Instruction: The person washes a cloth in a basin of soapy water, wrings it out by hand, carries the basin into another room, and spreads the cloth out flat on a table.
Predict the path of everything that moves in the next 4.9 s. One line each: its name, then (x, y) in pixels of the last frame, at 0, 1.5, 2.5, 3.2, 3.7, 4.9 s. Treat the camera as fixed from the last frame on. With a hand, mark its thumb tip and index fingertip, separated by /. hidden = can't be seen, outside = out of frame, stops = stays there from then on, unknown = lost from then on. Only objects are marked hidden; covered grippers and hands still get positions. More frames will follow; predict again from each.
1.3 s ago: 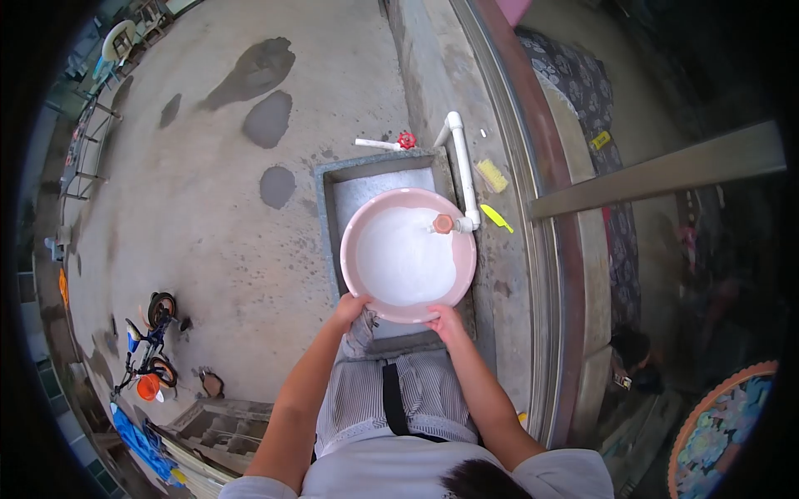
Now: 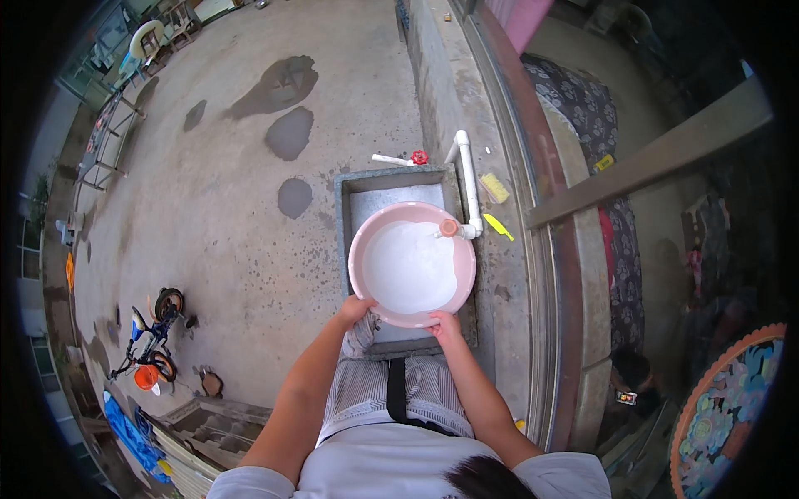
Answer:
grey patterned cloth: (361, 334) hidden (384, 269) stops
left hand: (374, 302)/(373, 303) (381, 307)/(379, 301) (383, 316)/(378, 305) stops

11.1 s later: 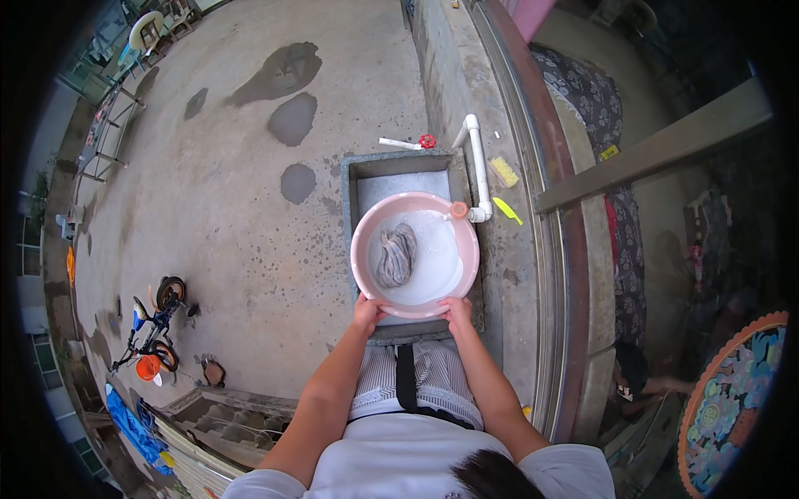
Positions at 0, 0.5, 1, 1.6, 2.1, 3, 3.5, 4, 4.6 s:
pink plastic basin: (415, 254) (414, 255) (404, 256) (400, 257) (410, 256) (396, 251) (382, 250) stops
grey patterned cloth: (395, 256) (395, 256) (395, 256) (395, 256) (395, 256) (380, 245) (366, 247) stops
left hand: (387, 303)/(381, 290) (388, 303)/(380, 289) (378, 305)/(370, 294) (374, 300)/(367, 292) (385, 298)/(378, 290) (370, 297)/(364, 288) (364, 300)/(357, 293) (372, 297)/(368, 292) (375, 297)/(367, 288)
right hand: (443, 300)/(446, 293) (442, 301)/(445, 293) (434, 302)/(436, 294) (431, 298)/(433, 291) (440, 297)/(442, 289) (429, 298)/(435, 279) (421, 290)/(425, 272) (426, 285)/(428, 268) (429, 281)/(430, 266)

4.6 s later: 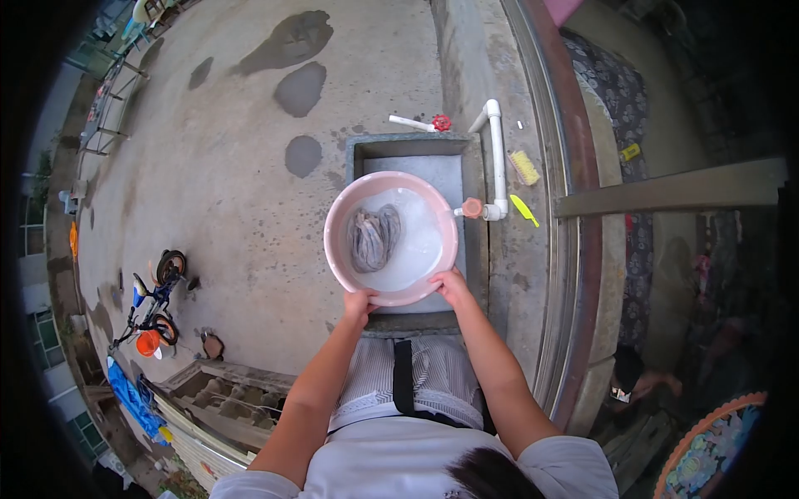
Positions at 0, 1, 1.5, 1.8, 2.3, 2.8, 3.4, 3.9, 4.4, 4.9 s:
pink plastic basin: (391, 238) (389, 240) (388, 238) (388, 237) (388, 239) (376, 255) (254, 278) (143, 252) (103, 156) (113, 68)
grey patterned cloth: (372, 237) (372, 237) (372, 237) (372, 237) (372, 237) (362, 251) (245, 275) (144, 248) (109, 156) (117, 72)
left hand: (375, 293)/(368, 281) (371, 293)/(365, 282) (369, 294)/(366, 282) (369, 292)/(366, 283) (365, 293)/(363, 282) (344, 307)/(344, 296) (233, 334)/(225, 306) (138, 307)/(136, 279) (93, 204)/(96, 189) (99, 100)/(103, 95)
right hand: (433, 278)/(436, 261) (461, 220)/(466, 210) (458, 219)/(467, 207) (456, 216)/(468, 206) (482, 215)/(481, 222) (431, 279)/(432, 254) (315, 305)/(319, 266) (171, 271)/(179, 233) (117, 141)/(128, 121) (126, 51)/(135, 42)

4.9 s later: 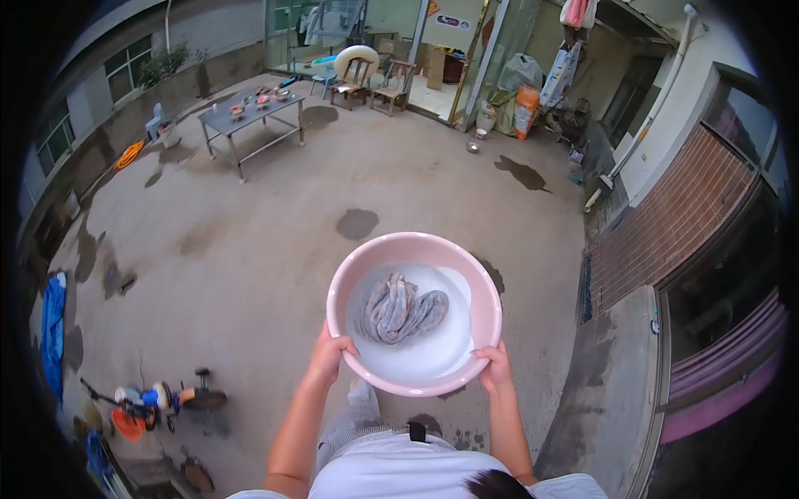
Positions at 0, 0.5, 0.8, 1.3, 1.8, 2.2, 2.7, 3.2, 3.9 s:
pink plastic basin: (415, 314) (429, 152) (439, 116) (440, 83) (438, 64) (433, 55) (435, 50) (442, 49) (444, 42)
grey patterned cloth: (401, 309) (422, 156) (433, 120) (436, 86) (435, 67) (431, 58) (434, 52) (440, 51) (443, 43)
left hand: (353, 349)/(346, 312) (391, 160)/(387, 150) (410, 121)/(405, 116) (421, 83)/(419, 82) (423, 63)/(421, 64) (421, 55)/(420, 55) (424, 48)/(424, 49) (432, 49)/(431, 49) (437, 41)/(435, 42)
right hand: (479, 353)/(480, 325) (467, 173)/(469, 167) (469, 127)/(470, 126) (460, 91)/(463, 91) (453, 69)/(455, 70) (446, 60)/(448, 61) (445, 53)/(447, 54) (450, 51)/(452, 53) (453, 44)/(453, 45)

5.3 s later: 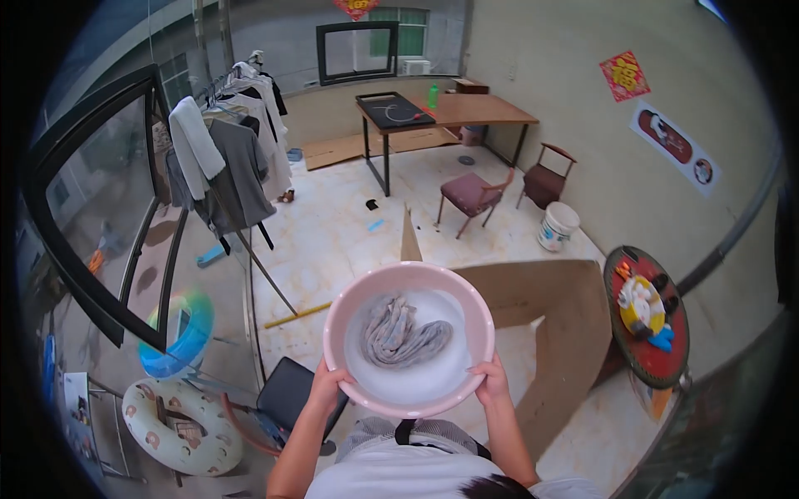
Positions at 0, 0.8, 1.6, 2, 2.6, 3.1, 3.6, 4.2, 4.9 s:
pink plastic basin: (409, 339) (368, 161) (409, 116) (431, 103) (468, 101) (502, 111) (526, 121) (543, 160) (550, 168)
grey patterned cloth: (403, 333) (363, 159) (408, 115) (430, 102) (468, 101) (503, 111) (527, 120) (544, 160) (552, 167)
left hand: (350, 378)/(345, 347) (332, 166)/(334, 161) (384, 114)/(388, 114) (410, 97)/(416, 98) (450, 96)/(455, 97) (488, 102)/(494, 104) (516, 110)/(521, 114) (534, 146)/(537, 149) (544, 164)/(552, 164)
right hand: (474, 369)/(476, 334) (394, 171)/(402, 167) (421, 121)/(430, 122) (436, 108)/(447, 111) (474, 105)/(483, 109) (499, 114)/(507, 120) (522, 122)/(530, 128) (543, 168)/(545, 172) (548, 169)/(554, 170)

